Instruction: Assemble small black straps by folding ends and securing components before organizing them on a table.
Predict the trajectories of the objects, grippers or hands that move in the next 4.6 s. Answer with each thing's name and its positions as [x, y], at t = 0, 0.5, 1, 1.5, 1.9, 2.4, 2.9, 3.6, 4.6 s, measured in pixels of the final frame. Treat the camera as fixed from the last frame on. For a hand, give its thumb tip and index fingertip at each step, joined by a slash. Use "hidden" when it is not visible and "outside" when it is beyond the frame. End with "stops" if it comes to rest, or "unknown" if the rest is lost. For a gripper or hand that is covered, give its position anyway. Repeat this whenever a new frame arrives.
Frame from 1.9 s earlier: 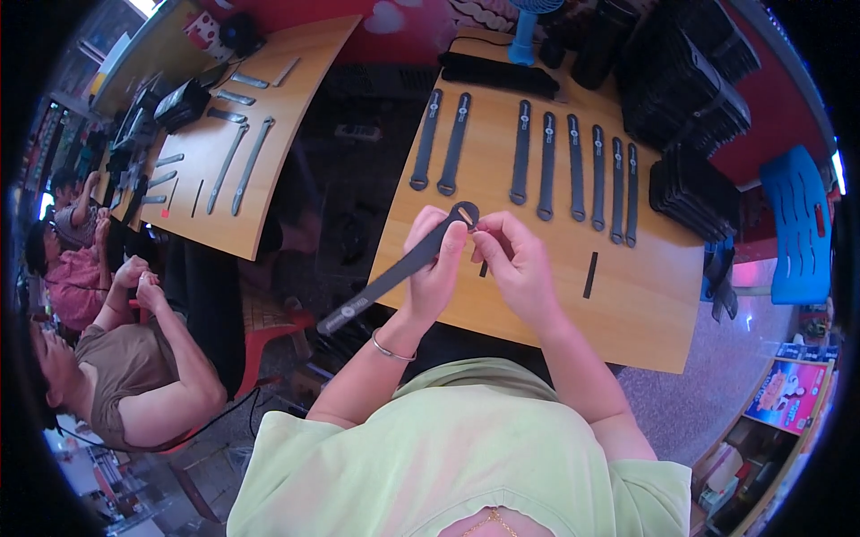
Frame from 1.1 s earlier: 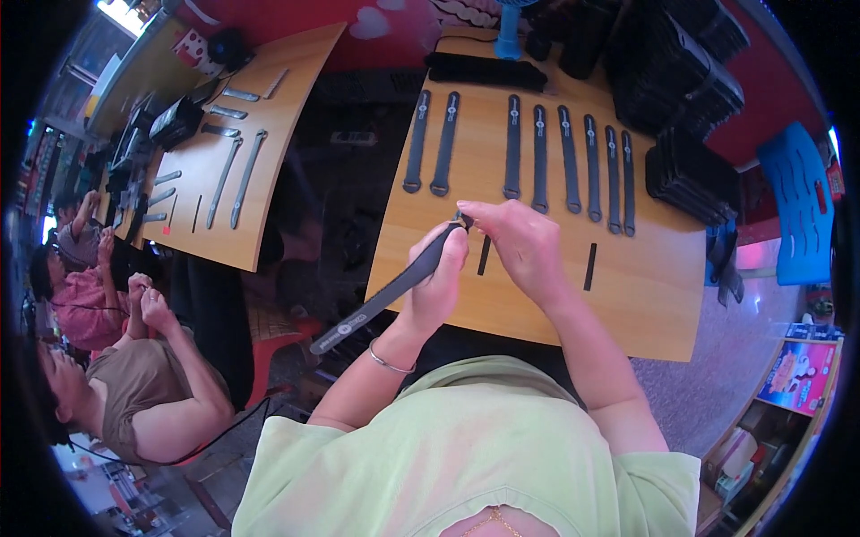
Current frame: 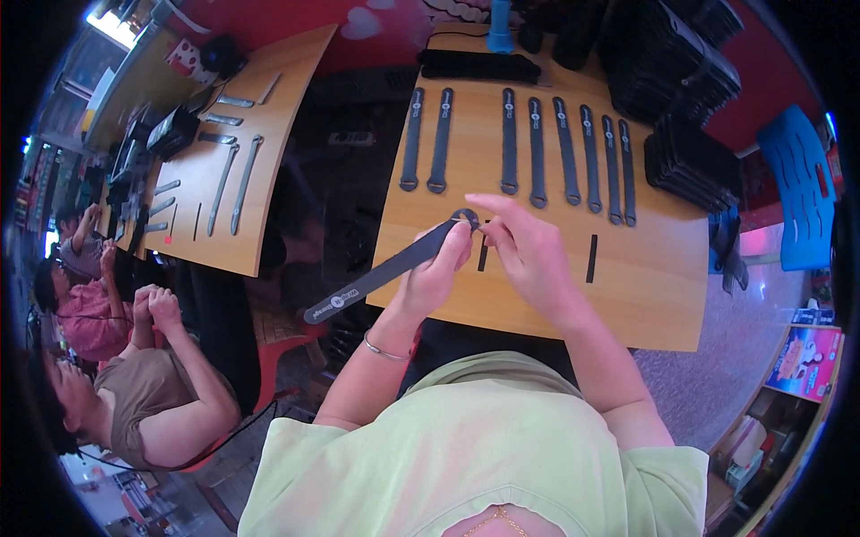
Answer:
black strap with white logo: [390, 270] [393, 238] [395, 210] [399, 204] [427, 217] [464, 208] [507, 273] [445, 240] [460, 261]
black strap with white logo: [390, 268] [394, 237] [396, 209] [399, 204] [428, 217] [467, 209] [528, 256] [441, 239] [456, 260]
thin wooden pick: [468, 223] [467, 221] [468, 230] hidden hidden hidden hidden [492, 295] [516, 279]
left hand: [465, 221]/[468, 249] [460, 219]/[458, 243] [478, 237]/[476, 238] [478, 245]/[474, 248] [471, 285]/[461, 295] [499, 279]/[493, 292] [490, 320]/[464, 324] [460, 252]/[483, 222] [486, 302]/[500, 300]
right hand: [491, 228]/[482, 194] [492, 230]/[480, 217] [493, 240]/[488, 231] [496, 239]/[489, 232] [503, 263]/[493, 259] [505, 281]/[506, 262] [557, 205]/[558, 202] [488, 306]/[489, 294] [502, 272]/[505, 258]

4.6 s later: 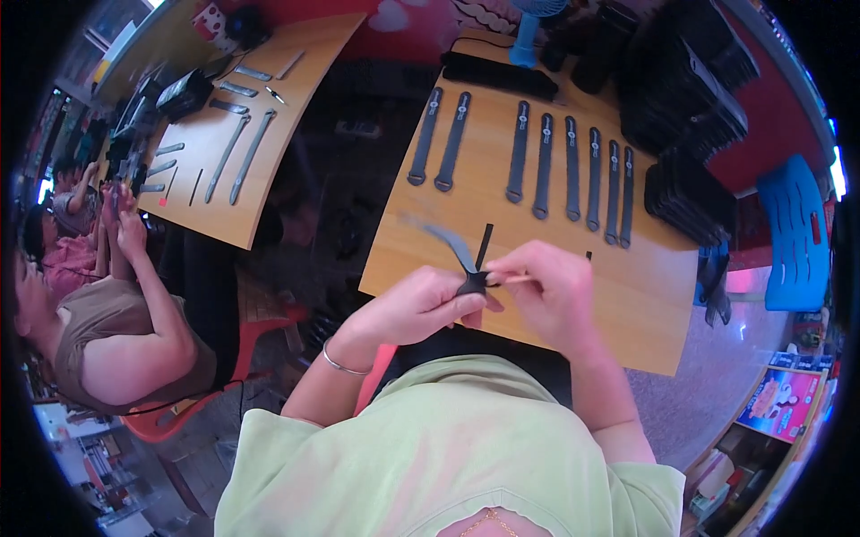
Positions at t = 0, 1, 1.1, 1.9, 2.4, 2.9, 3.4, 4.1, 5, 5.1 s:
black strap with white logo: [464, 255] [457, 272] [457, 257] [363, 297] [321, 262] [318, 252] [362, 234] [537, 303] [535, 247] [537, 247]
black strap with white logo: [464, 252] [458, 252] [459, 244] [543, 113] [490, 98] [484, 142] stops
thin wooden pick: [517, 279] [479, 282] [485, 271] [599, 48] [539, 111] [489, 166] [645, 218] [663, 274] stops
left hand: [484, 299]/[496, 300] [454, 266]/[477, 264] [462, 269]/[481, 271] [359, 326]/[378, 334] [327, 282]/[356, 273] [323, 264]/[356, 262] [356, 259]/[381, 269] [514, 301]/[505, 297] [482, 222]/[481, 216] [484, 222]/[483, 215]
right hand: [504, 270]/[509, 258] [468, 294]/[456, 263] [470, 274]/[462, 257] [569, 49]/[569, 54] [504, 103]/[500, 93] [494, 161]/[490, 154] [649, 223]/[651, 216] [574, 310]/[571, 301] [596, 263]/[604, 256] [598, 262]/[608, 256]

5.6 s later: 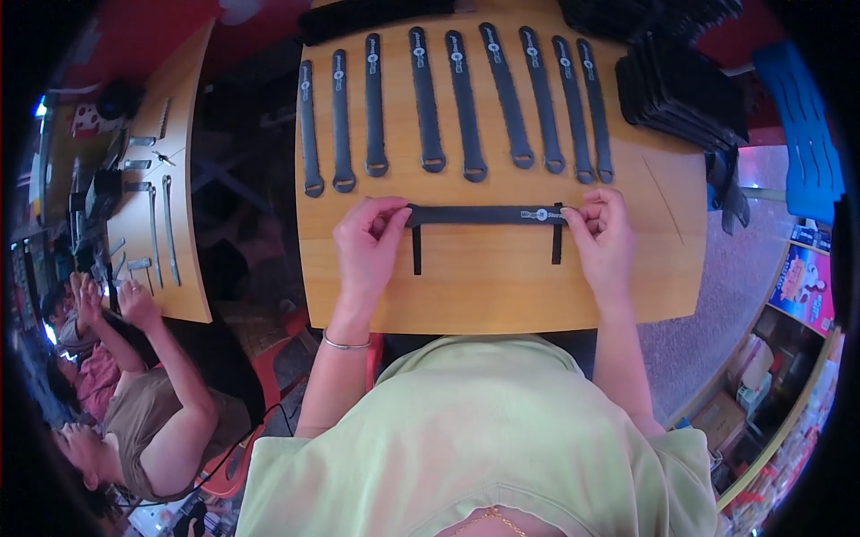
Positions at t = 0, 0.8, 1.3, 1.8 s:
left hand: [409, 211]/[405, 201] [408, 210]/[404, 201] [409, 210]/[407, 199] [407, 275]/[393, 271]

